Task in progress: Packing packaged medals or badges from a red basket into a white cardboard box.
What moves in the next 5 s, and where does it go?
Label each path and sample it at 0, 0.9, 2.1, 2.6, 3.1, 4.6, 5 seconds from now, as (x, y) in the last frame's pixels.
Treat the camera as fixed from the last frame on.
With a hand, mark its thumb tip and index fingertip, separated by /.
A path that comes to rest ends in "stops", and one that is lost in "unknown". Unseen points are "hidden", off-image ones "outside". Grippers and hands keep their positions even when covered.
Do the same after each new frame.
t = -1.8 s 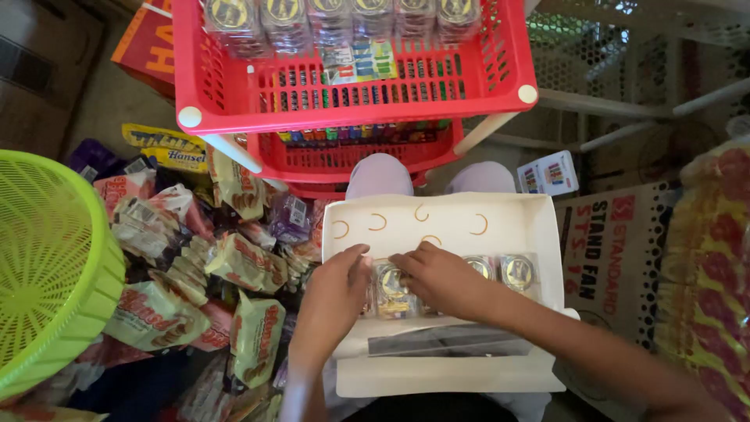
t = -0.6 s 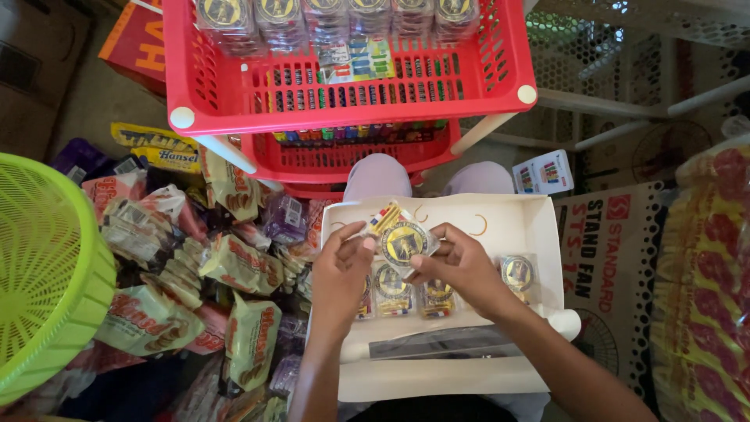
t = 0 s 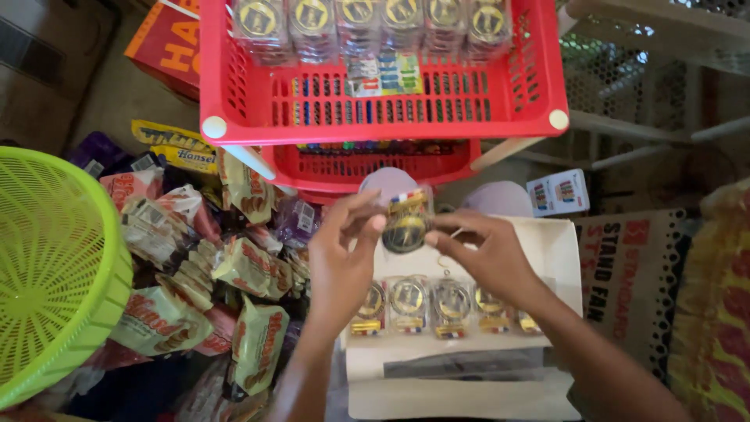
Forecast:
gold medal in clear packet: (405, 226) (315, 22) (300, 18) (303, 6) stops
left hand: (381, 219)/(375, 194) (279, 61)/(264, 27) (282, 52)/(279, 21) (282, 44)/(271, 0) (317, 169)/(334, 145) (340, 288)/(346, 265) (363, 296)/(358, 280)
right hand: (431, 242)/(427, 226) (329, 25)/(343, 38) (321, 52)/(299, 15) (327, 42)/(319, 1) (474, 224)/(467, 215) (374, 286)/(362, 273) (383, 280)/(380, 272)

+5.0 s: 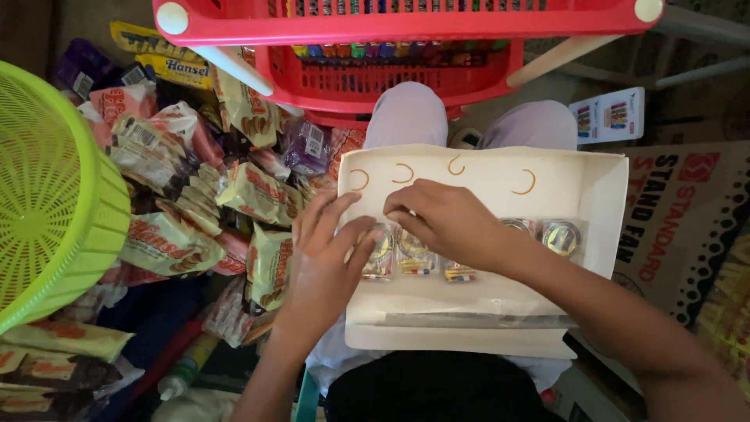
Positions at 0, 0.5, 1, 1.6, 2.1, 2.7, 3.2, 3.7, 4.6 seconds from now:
gold medal in clear packet: (377, 249) (377, 249) (377, 249) (402, 203) (412, 218) (404, 214) outside outside outside
left hand: (373, 239)/(368, 220) (390, 229)/(389, 215) (343, 221)/(322, 182) (349, 217)/(340, 188) (377, 234)/(373, 216) (370, 201)/(375, 185) outside outside outside
right hand: (396, 220)/(393, 211) (408, 226)/(404, 212) (386, 235)/(379, 213) (425, 203)/(423, 193) (451, 195)/(442, 187) (444, 213)/(434, 202) outside outside outside

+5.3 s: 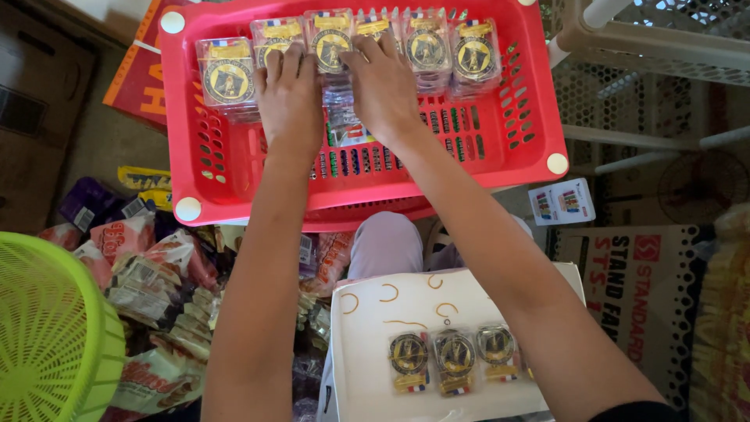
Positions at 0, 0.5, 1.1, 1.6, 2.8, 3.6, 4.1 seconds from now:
gold medal in clear packet: (454, 358) (454, 358) (454, 358) (454, 358) (459, 357) (435, 336) (429, 333)
left hand: (318, 79)/(313, 55) (319, 82)/(309, 56) (321, 79)/(311, 56) (312, 86)/(307, 80) (427, 368)/(435, 343) (410, 333)/(406, 318) (406, 328)/(405, 314)

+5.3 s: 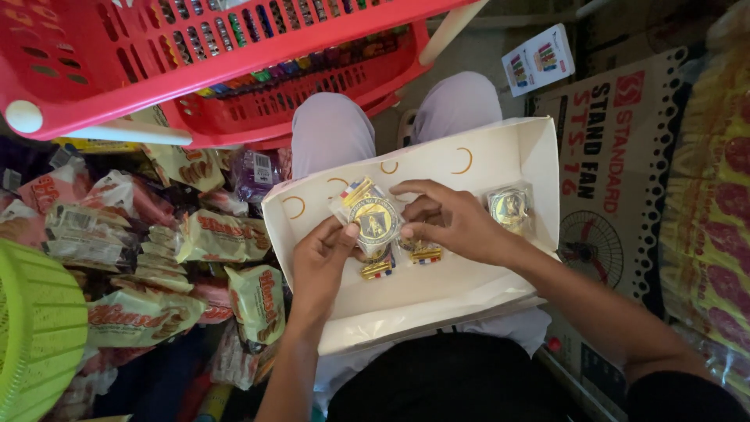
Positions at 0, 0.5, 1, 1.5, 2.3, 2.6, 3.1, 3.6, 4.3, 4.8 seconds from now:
gold medal in clear packet: (371, 218) (367, 193) outside outside outside outside outside outside outside outside
left hand: (354, 226)/(363, 220) (355, 219)/(342, 179) outside outside outside outside outside outside outside unknown
right hand: (406, 235)/(396, 196) (406, 215)/(391, 172) outside outside outside outside outside outside outside outside

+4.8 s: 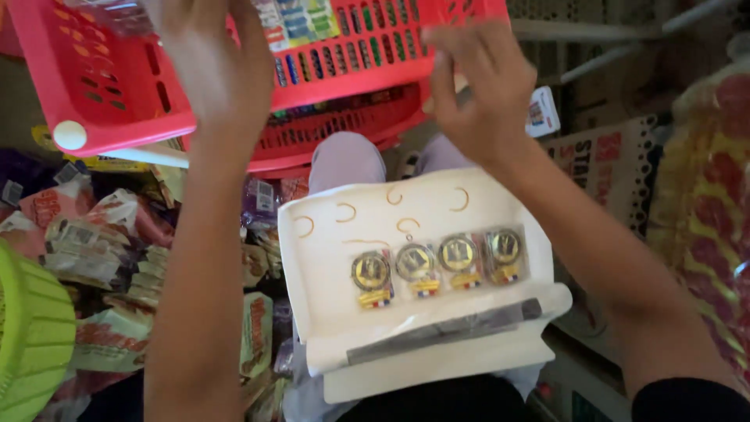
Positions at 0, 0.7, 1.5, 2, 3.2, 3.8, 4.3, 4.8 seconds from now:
gold medal in clear packet: (371, 277) (371, 277) (398, 258) (393, 233) (421, 255) (440, 261) (430, 253) (434, 252)
right hand: (449, 54)/(435, 38) (383, 257)/(372, 242) (419, 268)/(414, 242) (429, 236)/(421, 228) (443, 270)/(440, 240) (463, 254)/(453, 255) (455, 265)/(447, 259) (457, 259)/(451, 253)

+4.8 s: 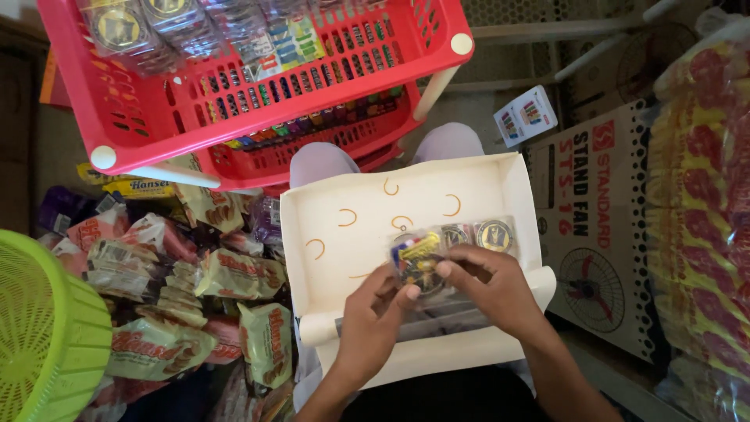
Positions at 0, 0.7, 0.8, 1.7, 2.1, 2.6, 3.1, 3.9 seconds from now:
gold medal in clear packet: (420, 261) (376, 102) (364, 59) outside stops
left hand: (416, 291)/(413, 265) (361, 139)/(346, 107) (346, 98)/(327, 61) (299, 8)/outside (300, 10)/outside (294, 4)/outside stops
right hand: (444, 267)/(440, 262) (409, 117)/(406, 107) (397, 72)/(394, 65) outside outside outside outside outside

